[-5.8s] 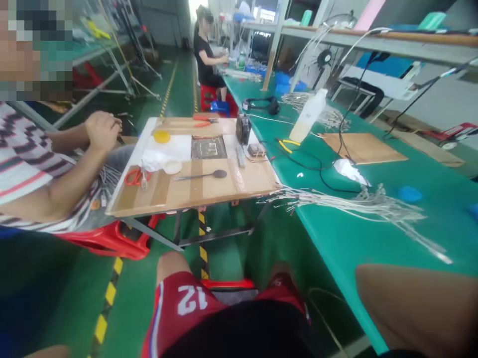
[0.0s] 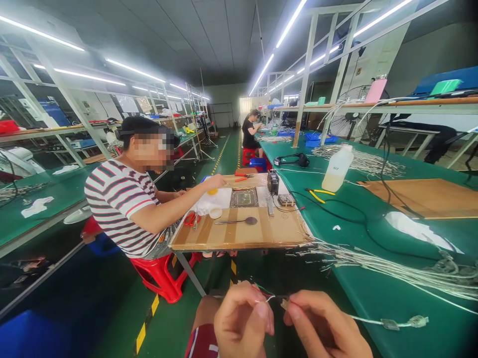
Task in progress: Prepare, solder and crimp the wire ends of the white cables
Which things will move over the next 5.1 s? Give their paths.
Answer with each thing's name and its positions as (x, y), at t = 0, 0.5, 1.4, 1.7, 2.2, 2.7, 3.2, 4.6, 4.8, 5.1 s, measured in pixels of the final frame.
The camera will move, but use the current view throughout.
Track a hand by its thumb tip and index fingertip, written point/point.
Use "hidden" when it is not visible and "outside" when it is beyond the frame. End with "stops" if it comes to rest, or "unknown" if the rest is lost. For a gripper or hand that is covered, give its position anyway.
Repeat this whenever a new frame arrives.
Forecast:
white cable with stripped wire ends: (360, 319) (363, 322) (352, 329) (349, 328) (348, 324) (349, 322) (356, 324) (345, 330) (348, 338) (351, 339)
left hand: (255, 302)/(260, 305) (245, 291)/(245, 277) (283, 305)/(288, 318) (280, 304)/(285, 314) (271, 292)/(280, 293) (270, 296)/(270, 318) (274, 304)/(266, 309) (254, 290)/(267, 305) (261, 302)/(270, 314) (263, 299)/(265, 302)

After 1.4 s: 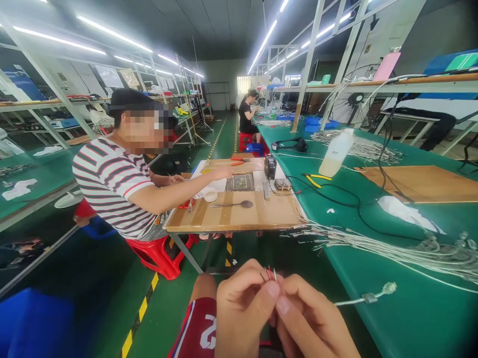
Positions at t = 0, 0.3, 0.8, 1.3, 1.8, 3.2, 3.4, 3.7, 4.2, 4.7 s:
white cable with stripped wire ends: (345, 303) (342, 302) (341, 298) (342, 296) (348, 298) (337, 304) (340, 311) (343, 312) (346, 326) (346, 324)
left hand: (276, 282)/(281, 294) (274, 281)/(278, 290) (265, 270)/(273, 271) (264, 274)/(263, 293) (267, 281)/(260, 286) (248, 269)/(261, 283) (255, 280)/(263, 290) (256, 276)/(258, 279) (255, 279)/(258, 285) (245, 275)/(242, 274)
right hand: (273, 299)/(269, 316) (275, 301)/(273, 328) (276, 299)/(275, 326) unknown

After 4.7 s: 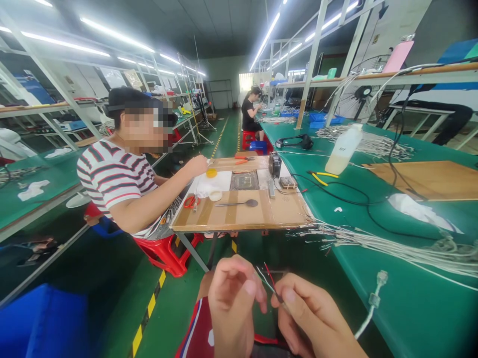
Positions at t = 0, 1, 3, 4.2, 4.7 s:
white cable with stripped wire ends: (361, 329) (368, 338) (327, 273) hidden (183, 299)
left hand: (253, 277)/(250, 275) (258, 283)/(262, 292) (294, 260)/(288, 260) unknown
right hand: (276, 286)/(274, 316) (279, 285)/(275, 318) (303, 303)/(290, 243) (147, 281)/(193, 266) (107, 247)/(162, 250)

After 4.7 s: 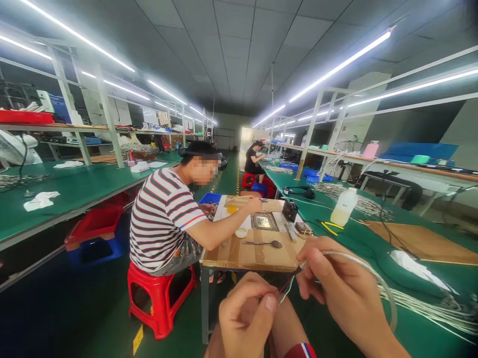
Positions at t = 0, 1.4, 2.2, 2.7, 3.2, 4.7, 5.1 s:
white cable with stripped wire ends: (377, 277) (335, 249) (339, 251) (348, 263) (351, 261) (347, 262) (346, 266)
left hand: (270, 298)/(275, 296) (281, 269)/(284, 264) (288, 268)/(286, 267) (301, 277)/(298, 272) unknown
right hand: (305, 254)/(298, 265) (301, 239)/(301, 255) (304, 239)/(305, 255) (310, 240)/(309, 257) (311, 241)/(311, 260) (309, 245)/(312, 266) (307, 248)/(309, 267)

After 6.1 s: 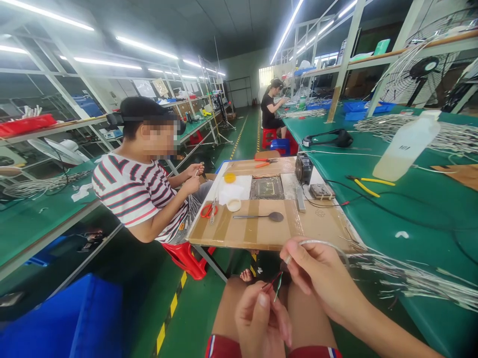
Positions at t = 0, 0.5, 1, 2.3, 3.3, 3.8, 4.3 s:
white cable with stripped wire ends: (341, 253) (344, 254) (346, 256) (351, 271) (386, 255) (417, 266) (451, 282)
left hand: (262, 296)/(266, 286) (262, 301)/(267, 290) (267, 297)/(273, 298) (257, 286)/(259, 288) (259, 271)/(254, 265) (265, 285)/(261, 277) (287, 302)/(286, 300)
right hand: (286, 240)/(282, 260) (288, 239)/(282, 256) (286, 241)/(282, 261) (280, 251)/(283, 273) (304, 253)/(285, 254) (333, 264)/(308, 268) (348, 255)/(324, 274)

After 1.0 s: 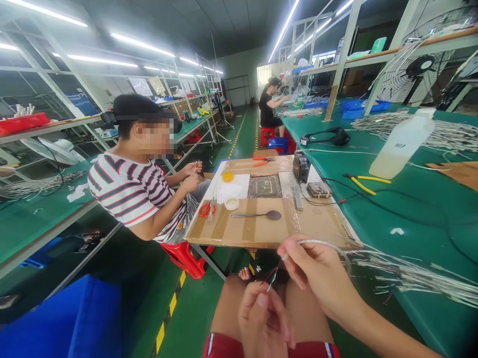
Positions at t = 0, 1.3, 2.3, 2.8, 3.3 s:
white cable with stripped wire ends: (341, 253) (346, 267) (380, 251) (410, 261) (441, 276)
left hand: (263, 294)/(270, 295) (254, 283)/(256, 285) (256, 269)/(251, 263) (261, 282)/(258, 274) (282, 298)/(282, 297)
right hand: (282, 239)/(279, 259) (276, 248)/(279, 271) (299, 249)/(282, 251) (327, 260)/(303, 265) (342, 251)/(320, 271)

